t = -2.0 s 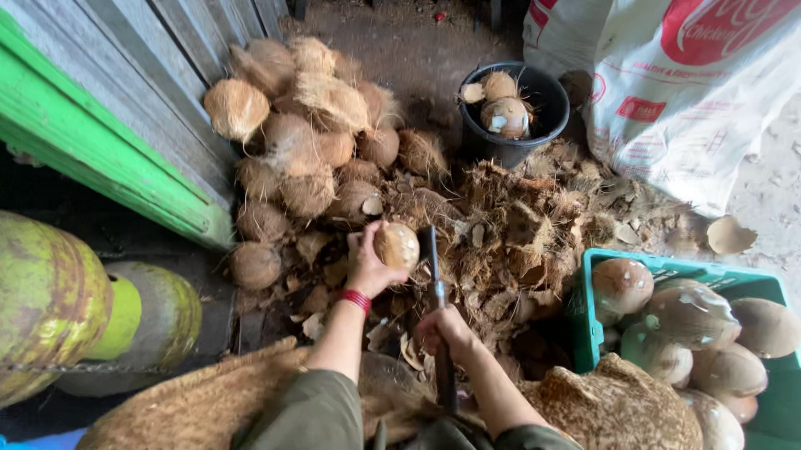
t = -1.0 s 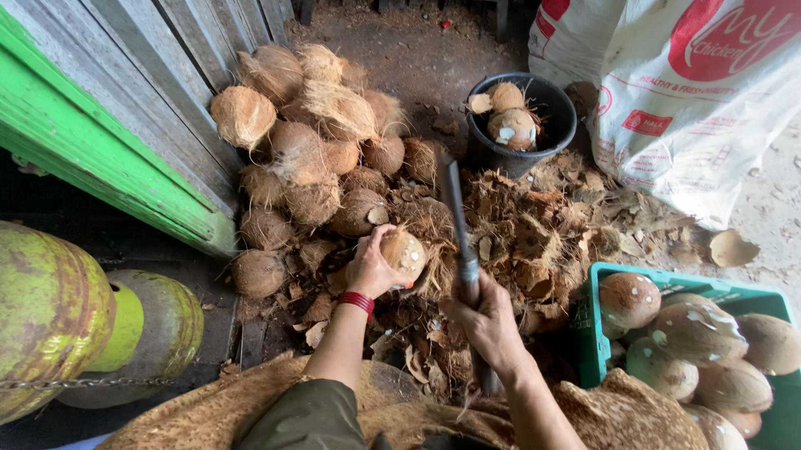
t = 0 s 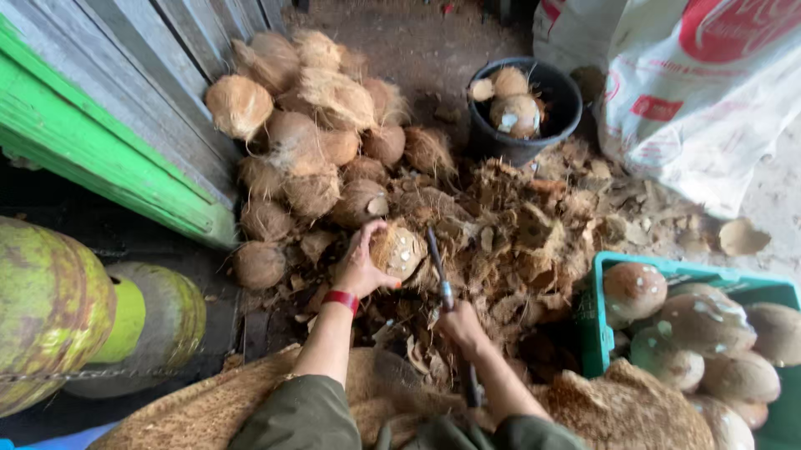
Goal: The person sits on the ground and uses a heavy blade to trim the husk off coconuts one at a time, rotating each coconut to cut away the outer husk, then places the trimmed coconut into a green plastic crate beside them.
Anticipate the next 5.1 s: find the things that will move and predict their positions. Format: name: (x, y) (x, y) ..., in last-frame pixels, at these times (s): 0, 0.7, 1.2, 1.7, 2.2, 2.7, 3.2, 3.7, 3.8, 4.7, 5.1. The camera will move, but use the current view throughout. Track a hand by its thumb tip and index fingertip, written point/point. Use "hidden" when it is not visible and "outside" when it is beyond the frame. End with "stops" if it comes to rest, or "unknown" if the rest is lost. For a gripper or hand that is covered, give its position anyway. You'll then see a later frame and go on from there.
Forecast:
heavy machete blade: (446, 289) (458, 282) (435, 291) (471, 259) (448, 280) (456, 281) (461, 264) (434, 278) (452, 263) (439, 294) (435, 270)
left hand: (405, 285)/(386, 225) (396, 279)/(380, 223) (395, 270)/(371, 219) (410, 266)/(384, 220) (413, 275)/(387, 221) (408, 275)/(402, 218) (408, 276)/(384, 229) (409, 281)/(386, 232) (411, 280)/(388, 233) (404, 285)/(385, 237) (414, 283)/(381, 225)
right hand: (440, 319)/(438, 321) (444, 318)/(450, 315) (433, 330)/(438, 316) (451, 299)/(460, 298) (441, 315)/(447, 310) (445, 315)/(449, 318) (451, 306)/(458, 302) (432, 321)/(437, 314) (440, 304)/(449, 305) (424, 328)/(428, 325) (427, 307)/(435, 308)

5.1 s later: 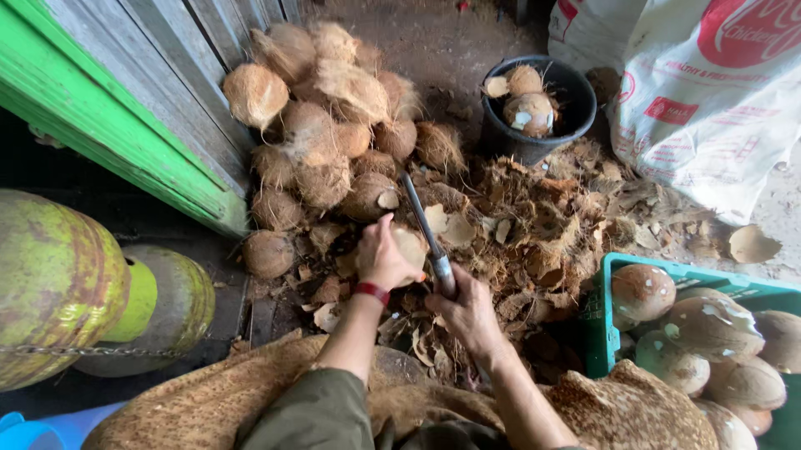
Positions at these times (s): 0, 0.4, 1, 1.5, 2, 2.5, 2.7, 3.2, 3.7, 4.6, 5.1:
heavy machete blade: (442, 266) (449, 284) (453, 281) (436, 283) (448, 278) (452, 273) (458, 277) (455, 269) (460, 277) (449, 284) (467, 256)
left hand: (421, 278)/(390, 219) (413, 275)/(387, 225) (411, 276)/(388, 225) (422, 268)/(396, 225) (418, 272)/(395, 224) (423, 271)/(397, 223) (413, 266)/(384, 216) (403, 268)/(382, 219) (415, 266)/(402, 212) (405, 284)/(406, 230) (421, 274)/(390, 227)
right hand: (433, 302)/(441, 304) (443, 313)/(444, 317) (447, 316)/(444, 316) (439, 309)/(438, 309) (435, 286)/(436, 288) (435, 297)/(445, 296) (434, 311)/(442, 305) (441, 307)/(453, 301) (441, 311)/(447, 308) (441, 314)/(449, 310) (448, 294)/(460, 291)

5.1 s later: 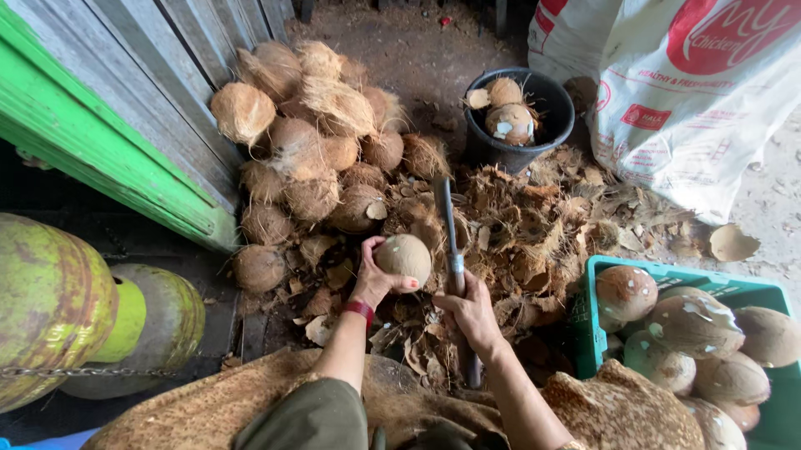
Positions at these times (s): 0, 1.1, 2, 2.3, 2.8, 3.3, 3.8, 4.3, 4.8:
heavy machete blade: (456, 264) (467, 293) (436, 359) (468, 285) (446, 295) (561, 244) (497, 269) (480, 286) (492, 304)
smooth tan coconut: (403, 261) (407, 251) outside outside outside hidden hidden hidden hidden
left hand: (412, 283)/(381, 238) (386, 246)/(411, 238) (509, 283)/(514, 249) (314, 248)/(295, 235) (344, 273)/(325, 260) (331, 278)/(312, 263) (351, 281)/(335, 263) (362, 292)/(346, 276) (287, 284)/(254, 257)
right hand: (439, 302)/(451, 298) (434, 311)/(442, 315) (432, 296)/(440, 305) (438, 289)/(448, 295) (439, 327)/(442, 321) (524, 264)/(529, 266) (479, 295)/(486, 299) (467, 320)/(476, 321) (481, 339)/(489, 339)

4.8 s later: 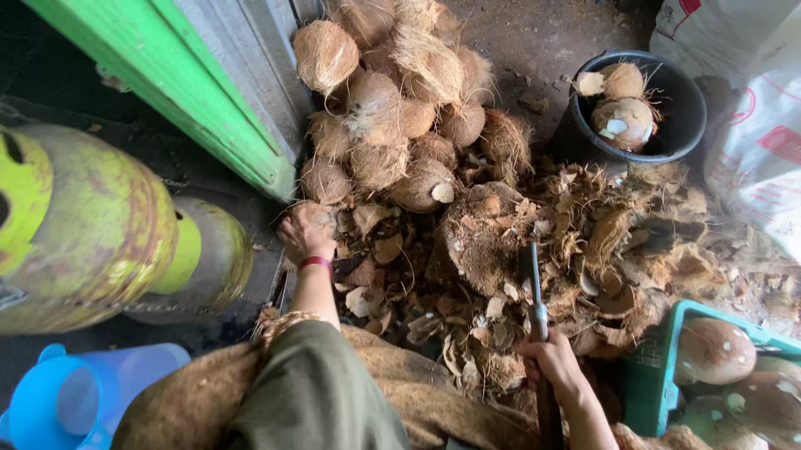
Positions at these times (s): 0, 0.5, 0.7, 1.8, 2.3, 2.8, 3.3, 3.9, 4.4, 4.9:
heavy machete blade: (539, 314) (546, 325) (541, 324) (494, 293) (491, 290) (488, 290) (488, 283) (488, 289) (513, 290) (519, 288)
round brown fibrous coconut: (310, 224) (311, 231) (315, 236) (455, 261) (464, 259) (461, 255) (466, 253) (466, 260) (474, 259) (471, 251)
left hand: (331, 241)/(304, 207) (325, 257)/(299, 214) (332, 265)/(304, 216) (449, 287)/(432, 216) (454, 280)/(453, 211) (460, 273)/(449, 208) (460, 273)/(462, 215) (461, 278)/(459, 203) stops
right hand: (519, 345)/(527, 348) (523, 359)/(531, 360) (520, 358)/(527, 358) (471, 326)/(477, 326) (470, 324)/(477, 324) (473, 330)/(477, 325) (474, 318)/(477, 317) (467, 324)/(475, 316) (489, 322)/(500, 320) (492, 323)/(504, 327)

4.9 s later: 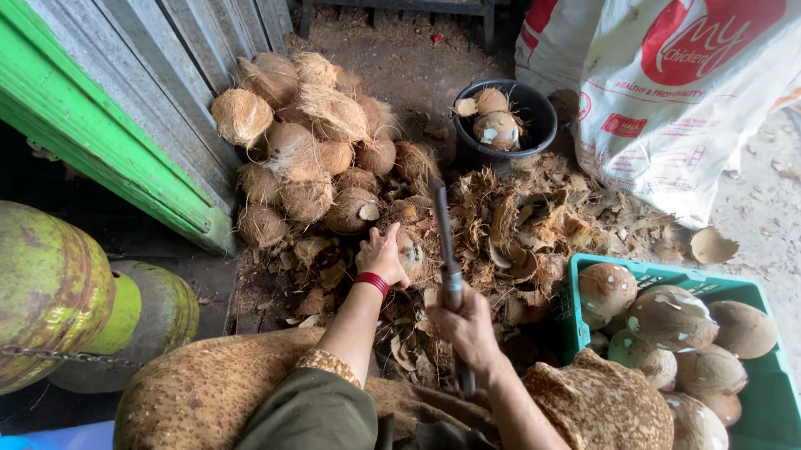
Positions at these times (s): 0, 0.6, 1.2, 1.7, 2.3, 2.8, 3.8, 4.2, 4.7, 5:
heavy machete blade: (452, 280) (460, 282) (431, 289) (428, 285) (442, 283) (440, 283) (431, 280) (439, 295) (428, 286) (433, 276)
right hand: (437, 318)/(447, 317) (431, 300)/(444, 310) (420, 323)/(423, 320) (418, 318)/(423, 314) (424, 305)/(432, 307) (427, 309)/(434, 307) (424, 319)/(431, 312) (431, 328)/(428, 325) (424, 314)/(420, 317) (424, 317)/(431, 308)

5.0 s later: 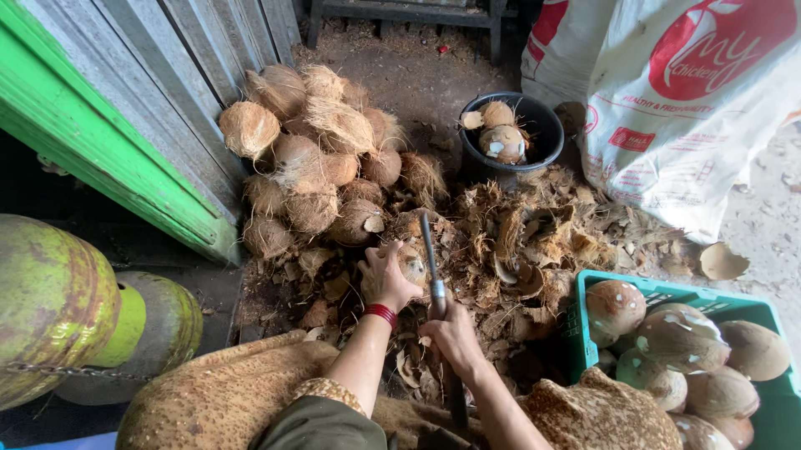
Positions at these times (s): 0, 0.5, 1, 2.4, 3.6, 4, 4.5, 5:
heavy machete blade: (437, 289) (437, 308) (436, 307) (440, 289) (437, 292) (436, 286) (435, 288) (426, 289)
left hand: (415, 285)/(397, 240) (403, 289)/(378, 243) (407, 295)/(388, 247) (408, 294)/(382, 247) (408, 293)/(387, 245) stops
right hand: (427, 331)/(434, 322) (432, 333)/(428, 339) (427, 337)/(434, 340) (427, 318)/(436, 317) (427, 319)/(435, 318) (425, 324)/(435, 320) (424, 327)/(431, 331) (418, 323)/(424, 319)

